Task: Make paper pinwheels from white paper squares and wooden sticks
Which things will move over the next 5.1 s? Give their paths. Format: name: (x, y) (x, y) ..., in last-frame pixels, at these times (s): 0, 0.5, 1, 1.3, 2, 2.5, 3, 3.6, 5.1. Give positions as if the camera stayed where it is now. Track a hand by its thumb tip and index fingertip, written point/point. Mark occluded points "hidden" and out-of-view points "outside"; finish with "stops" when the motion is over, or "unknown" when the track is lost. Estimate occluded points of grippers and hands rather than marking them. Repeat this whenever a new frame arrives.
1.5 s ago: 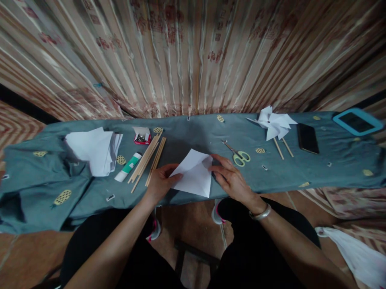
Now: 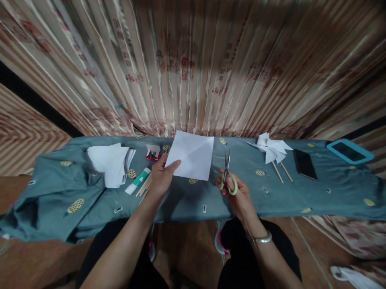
creased white paper square: (191, 156) (190, 162) (177, 151) (186, 154) (190, 156) (190, 156) (191, 157) stops
green-handled scissors: (227, 175) (204, 191) (207, 195) (209, 195) stops
left hand: (182, 161)/(178, 155) (180, 160)/(178, 154) (169, 157)/(165, 153) (177, 160)/(173, 154) (180, 162)/(176, 157) (180, 161)/(176, 156) (181, 162)/(177, 156) (181, 163)/(179, 156) (183, 164)/(180, 158)
right hand: (226, 179)/(221, 172) (199, 197)/(197, 192) (206, 207)/(199, 195) (207, 203)/(200, 195) (208, 203)/(201, 196) (210, 204)/(202, 195) (209, 203)/(201, 195) stops

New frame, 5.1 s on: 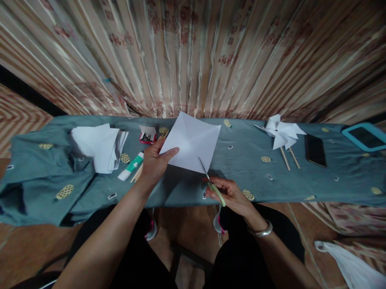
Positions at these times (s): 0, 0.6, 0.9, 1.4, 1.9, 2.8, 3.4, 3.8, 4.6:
creased white paper square: (192, 143) (192, 143) (194, 145) (196, 146) (197, 149) (199, 151) (199, 151) (197, 149) (208, 180)
green-handled scissors: (210, 181) (210, 180) (209, 180) (210, 180) (211, 180) (211, 180) (211, 180) (213, 184) (235, 172)
left hand: (180, 149)/(176, 142) (181, 149)/(177, 142) (182, 150)/(178, 144) (184, 152)/(180, 144) (186, 154)/(184, 143) (187, 155)/(185, 149) (187, 155)/(184, 149) (186, 153)/(182, 146) (201, 175)/(197, 155)
right hand: (207, 194)/(200, 183) (207, 194)/(201, 182) (207, 194)/(203, 183) (207, 193)/(205, 186) (207, 192)/(207, 187) (208, 193)/(210, 189) (208, 192)/(213, 192) (208, 194)/(204, 186) (228, 180)/(228, 168)

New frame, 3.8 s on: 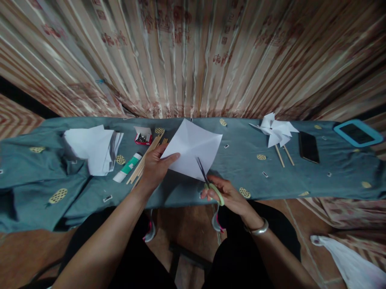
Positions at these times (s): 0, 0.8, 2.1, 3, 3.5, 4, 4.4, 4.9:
creased white paper square: (192, 149) (204, 180) (174, 140) (181, 141) stops
green-handled scissors: (208, 183) (230, 171) (208, 174) (201, 186) stops
left hand: (181, 154)/(177, 146) (196, 175)/(192, 155) (176, 151)/(173, 143) (180, 156)/(178, 150) (180, 156)/(177, 146) (180, 154)/(177, 150) (180, 155)/(178, 151) (181, 156)/(179, 153)
right hand: (203, 193)/(200, 186) (223, 179)/(223, 167) (199, 180)/(198, 173) (195, 195)/(193, 193) stops

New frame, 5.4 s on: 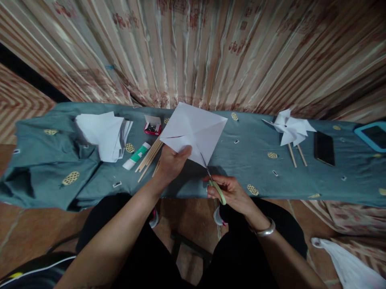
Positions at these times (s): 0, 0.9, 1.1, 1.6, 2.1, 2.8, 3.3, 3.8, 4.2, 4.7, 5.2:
creased white paper square: (194, 134) (196, 136) (196, 136) (198, 139) (200, 140) (201, 141) (202, 143) (203, 143) (203, 143) (203, 142) (199, 142)
left hand: (191, 146)/(189, 137) (194, 149)/(190, 142) (195, 149)/(193, 140) (197, 150)/(196, 142) (197, 152)/(196, 146) (198, 154)/(195, 146) (200, 156)/(198, 147) (201, 157)/(199, 149) (200, 156)/(198, 149) (200, 156)/(198, 149) (198, 154)/(194, 144)
right hand: (206, 191)/(202, 184) (206, 191)/(203, 183) (206, 191)/(203, 184) (207, 190)/(203, 183) (205, 191)/(203, 184) (205, 189)/(210, 189) (206, 187)/(206, 187) (206, 187)/(205, 185) (206, 188)/(208, 188) (206, 187)/(205, 185) (206, 192)/(204, 189)

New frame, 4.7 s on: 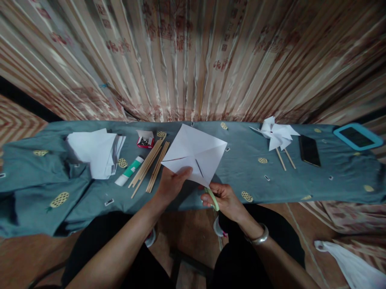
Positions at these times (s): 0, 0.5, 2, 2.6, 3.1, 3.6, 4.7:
creased white paper square: (194, 154) (190, 154) (206, 158) (180, 146) (184, 146) stops
green-handled scissors: (206, 185) (206, 190) (238, 166) (218, 191) (212, 196) stops
left hand: (191, 168)/(190, 161) (189, 166)/(185, 156) (202, 171)/(202, 161) (168, 149)/(170, 144) (171, 151)/(175, 146) stops
right hand: (199, 199)/(199, 196) (200, 204)/(199, 200) (223, 170)/(226, 166) (216, 198)/(206, 195) (209, 209)/(202, 203) stops

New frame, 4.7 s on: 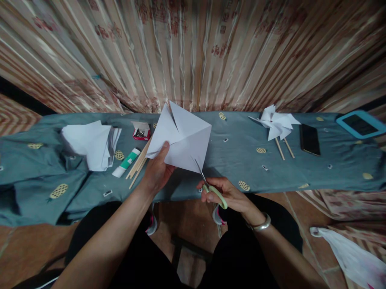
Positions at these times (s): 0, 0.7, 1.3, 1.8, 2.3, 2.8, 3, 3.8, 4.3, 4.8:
creased white paper square: (181, 137) (180, 136) (184, 140) (183, 140) (186, 143) (188, 144) (188, 144) (191, 147) stops
left hand: (168, 143)/(172, 137) (167, 142)/(170, 135) (171, 144)/(174, 137) (170, 145)/(174, 138) (174, 146)/(177, 141) (176, 148)/(182, 144) (176, 148)/(179, 142) (179, 150)/(182, 144) (179, 150)/(184, 146) (179, 151)/(184, 147)

